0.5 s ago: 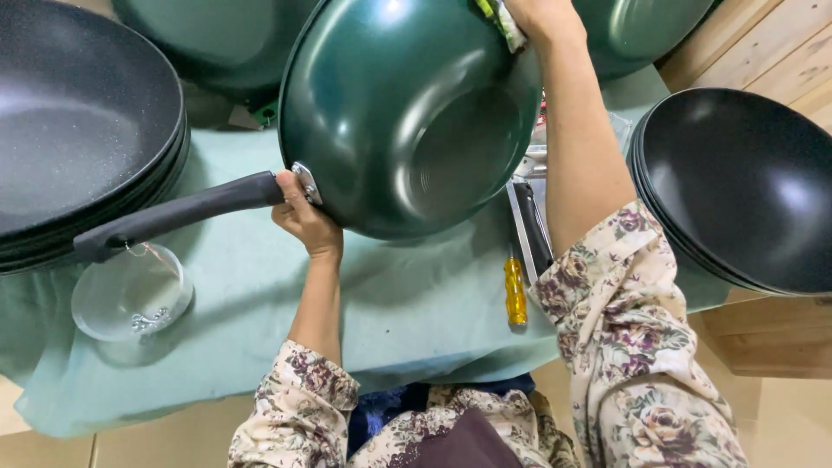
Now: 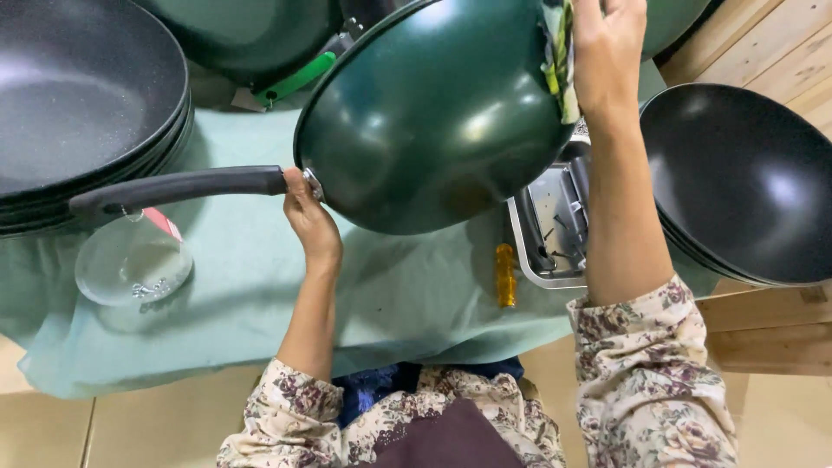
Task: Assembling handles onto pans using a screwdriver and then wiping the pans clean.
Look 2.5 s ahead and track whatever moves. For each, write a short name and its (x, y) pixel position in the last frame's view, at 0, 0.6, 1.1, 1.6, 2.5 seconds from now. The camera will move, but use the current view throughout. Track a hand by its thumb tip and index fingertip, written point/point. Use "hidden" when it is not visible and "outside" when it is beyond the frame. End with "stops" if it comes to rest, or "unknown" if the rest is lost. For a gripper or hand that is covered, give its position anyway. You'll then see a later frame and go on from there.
green wok with handle: (429, 117) (412, 186) (406, 188) (412, 167) (402, 122)
green patterned cloth: hidden (521, 229) (480, 277) (489, 232) (423, 145)
left hand: (289, 177)/(318, 191) (276, 177)/(277, 155) (306, 192)/(282, 158) (325, 202)/(306, 173) (325, 204)/(310, 181)

